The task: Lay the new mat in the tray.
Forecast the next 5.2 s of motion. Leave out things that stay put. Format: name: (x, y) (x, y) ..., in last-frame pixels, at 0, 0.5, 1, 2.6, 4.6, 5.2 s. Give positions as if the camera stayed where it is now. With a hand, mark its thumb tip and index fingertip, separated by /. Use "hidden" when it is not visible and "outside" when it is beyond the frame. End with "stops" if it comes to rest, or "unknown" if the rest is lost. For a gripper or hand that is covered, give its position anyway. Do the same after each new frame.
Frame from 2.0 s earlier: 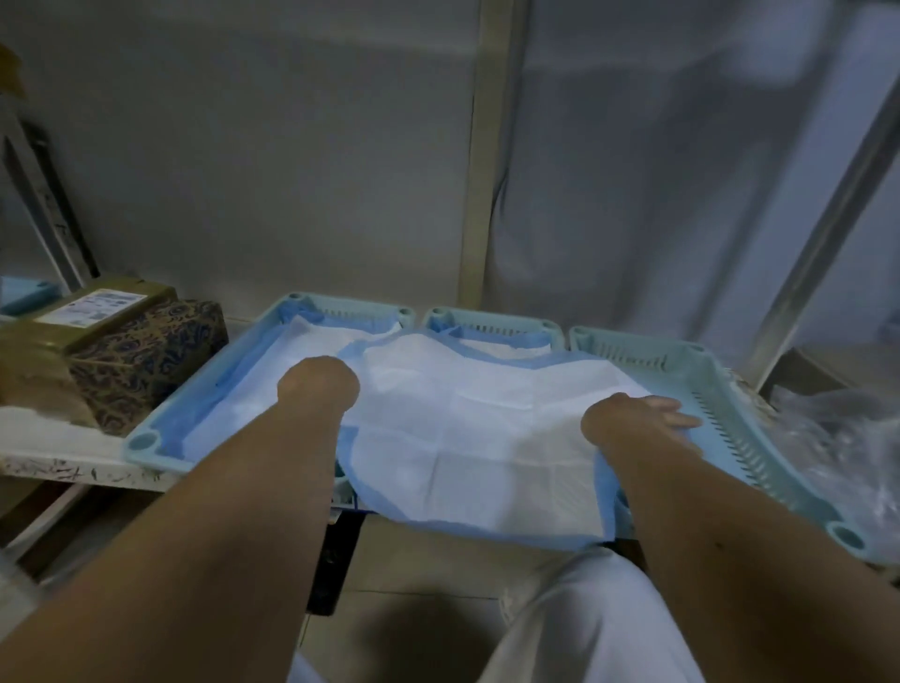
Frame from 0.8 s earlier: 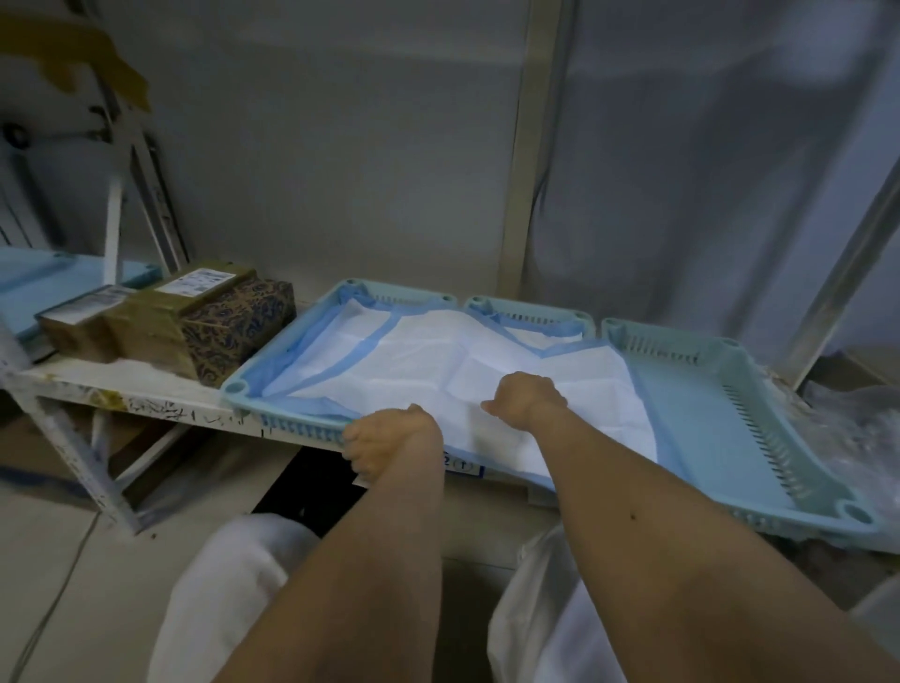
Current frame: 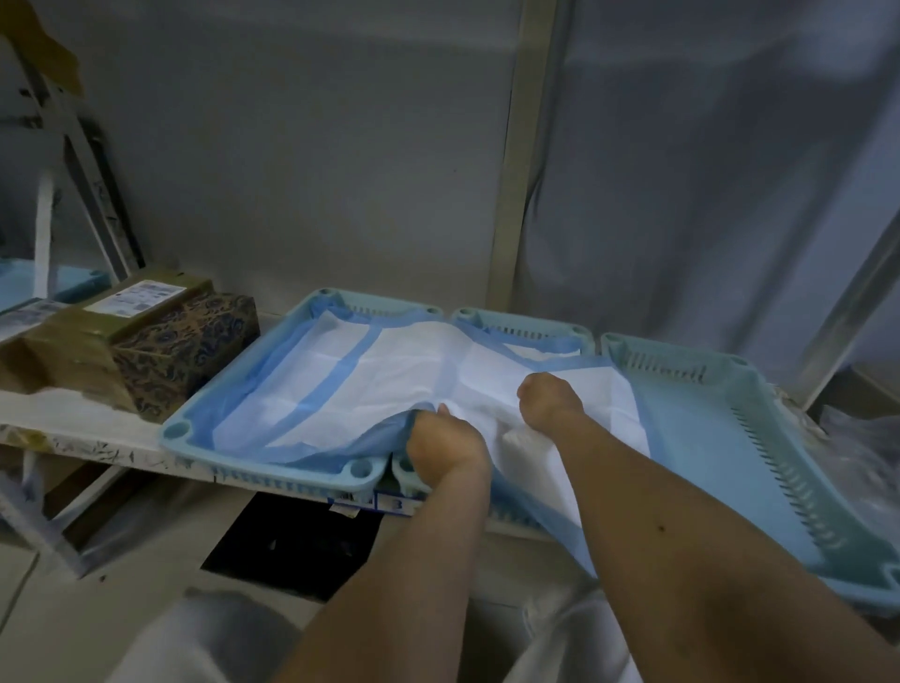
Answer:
white absorbent mat with blue border: (457, 394) (461, 379) (456, 381) (473, 374) (437, 416) (442, 444)
left hand: (436, 402)/(424, 416) (459, 378)/(448, 391) (463, 382)/(439, 399) (305, 262)/(300, 250) (304, 383)/(298, 397) (342, 357)/(320, 366)
right hand: (533, 398)/(530, 401) (507, 345)/(511, 341) (500, 338)/(515, 326) (649, 274)/(636, 255) (559, 411)/(561, 420) (545, 374)/(553, 382)

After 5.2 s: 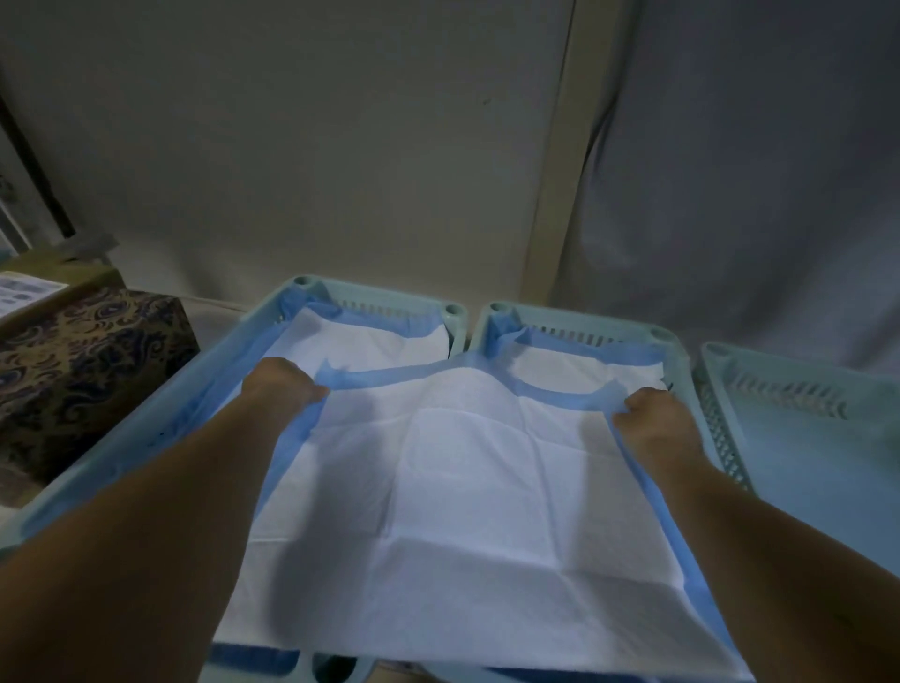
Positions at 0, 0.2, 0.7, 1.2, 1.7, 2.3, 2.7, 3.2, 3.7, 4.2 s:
white absorbent mat with blue border: (471, 514) (473, 512) (464, 513) (462, 510) (464, 499) (468, 511) (465, 507) (464, 509) (463, 504) (461, 499)
left hand: (324, 381)/(294, 392) (299, 371)/(309, 376) (281, 397)/(272, 381) (299, 404)/(300, 392) (287, 400)/(280, 366) (287, 363)/(291, 368) (300, 371)/(292, 398) (303, 415)/(292, 425) (284, 389)/(283, 395) (285, 382)/(248, 398)
right hand: (621, 407)/(631, 417) (635, 407)/(621, 404) (636, 466)/(609, 453) (637, 493)/(612, 472) (638, 412)/(649, 396) (636, 402)/(638, 408) (626, 409)/(638, 440) (611, 428)/(622, 433) (632, 466)/(627, 453) (612, 424)/(633, 437)

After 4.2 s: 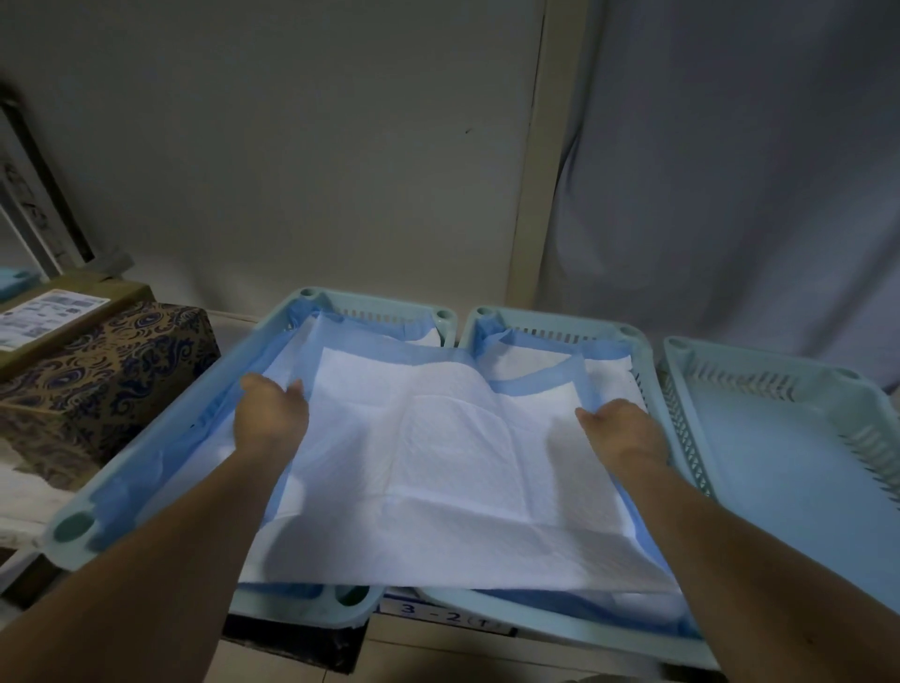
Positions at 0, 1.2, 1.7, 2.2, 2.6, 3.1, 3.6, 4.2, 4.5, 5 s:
white absorbent mat with blue border: (453, 476) (448, 482) (454, 484) (450, 494) (438, 507) (435, 508) (430, 500) (430, 503) stops
left hand: (298, 379)/(266, 394) (298, 477)/(248, 490) (254, 471)/(227, 484) (214, 484)/(173, 476) (212, 522)/(158, 537) (204, 527)/(167, 515) (197, 471)/(187, 472) (194, 501)/(142, 467) (193, 538)/(165, 500) (426, 640)/(430, 507)
right hand: (583, 408)/(602, 420) (591, 500)/(621, 496) (630, 524)/(643, 510) (645, 535)/(669, 519) (646, 571)/(688, 535) (649, 579)/(686, 580) (677, 544)/(677, 506) (674, 549)/(683, 505) (670, 560)/(678, 522) (448, 638)/(442, 519)

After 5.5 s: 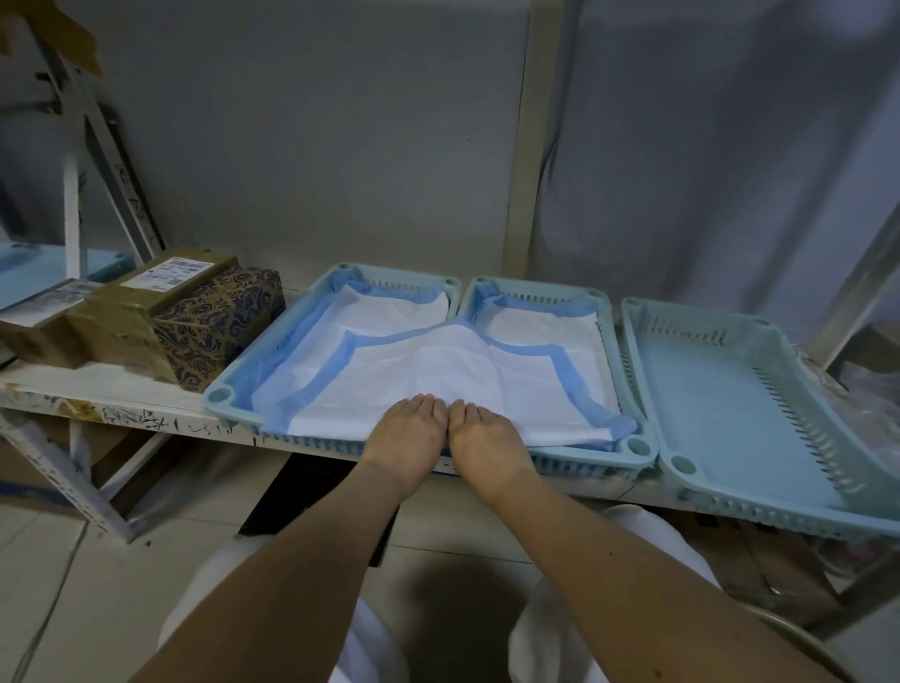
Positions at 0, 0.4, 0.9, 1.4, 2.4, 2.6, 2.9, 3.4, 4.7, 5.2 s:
white absorbent mat with blue border: (443, 383) (451, 379) (440, 380) (441, 380) (428, 372) (430, 369) (477, 337) (595, 326) (722, 412) (722, 431)
left hand: (399, 482)/(419, 440) (407, 426)/(432, 389) (397, 428)/(423, 388) (397, 427)/(421, 387) (322, 414)/(334, 389) (300, 415)/(317, 376) (383, 387)/(385, 369) (658, 428)/(664, 384) (776, 393)/(758, 412) (711, 359)/(697, 332)
right hand: (480, 468)/(470, 442) (533, 459)/(519, 439) (610, 464)/(589, 424) (619, 436)/(605, 396) (518, 435)/(504, 411) (550, 398)/(543, 386) (589, 307)/(588, 303) (696, 255)/(683, 241) (792, 358)/(784, 339) (718, 352)/(740, 335)

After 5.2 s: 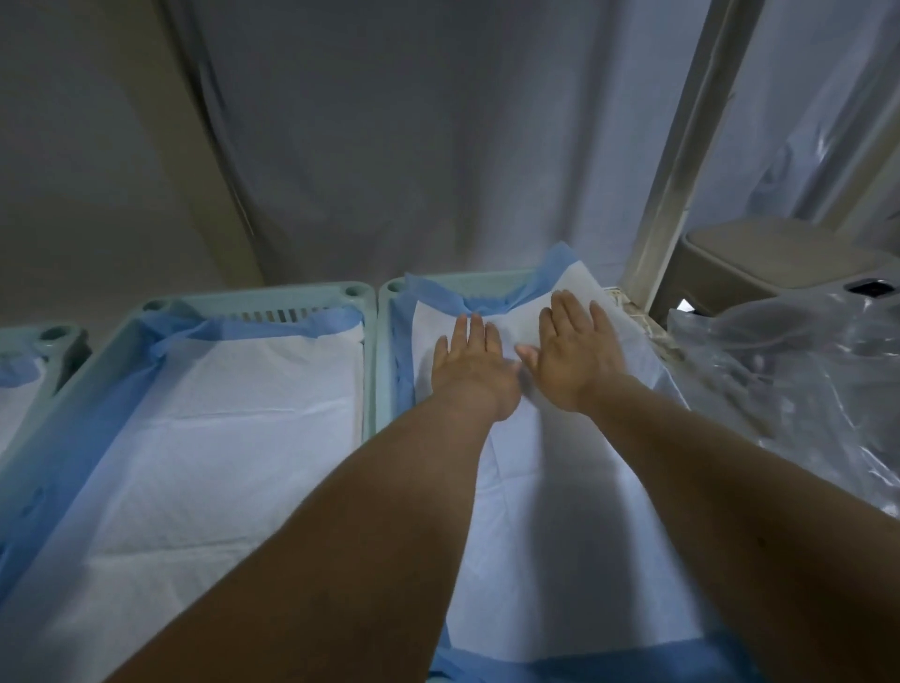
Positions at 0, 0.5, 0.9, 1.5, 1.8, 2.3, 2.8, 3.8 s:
left hand: (512, 356)/(490, 315) (492, 357)/(441, 335) (466, 360)/(454, 320) (474, 340)/(437, 317) (497, 442)/(448, 372) (537, 508)/(468, 421) (532, 627)/(495, 536) (582, 615)/(488, 580)
right hand: (522, 340)/(546, 302) (549, 339)/(566, 319) (537, 343)/(556, 325) (522, 338)/(551, 316) (537, 372)/(571, 354) (583, 436)/(590, 400) (666, 549)/(649, 493) (587, 548)/(638, 527)

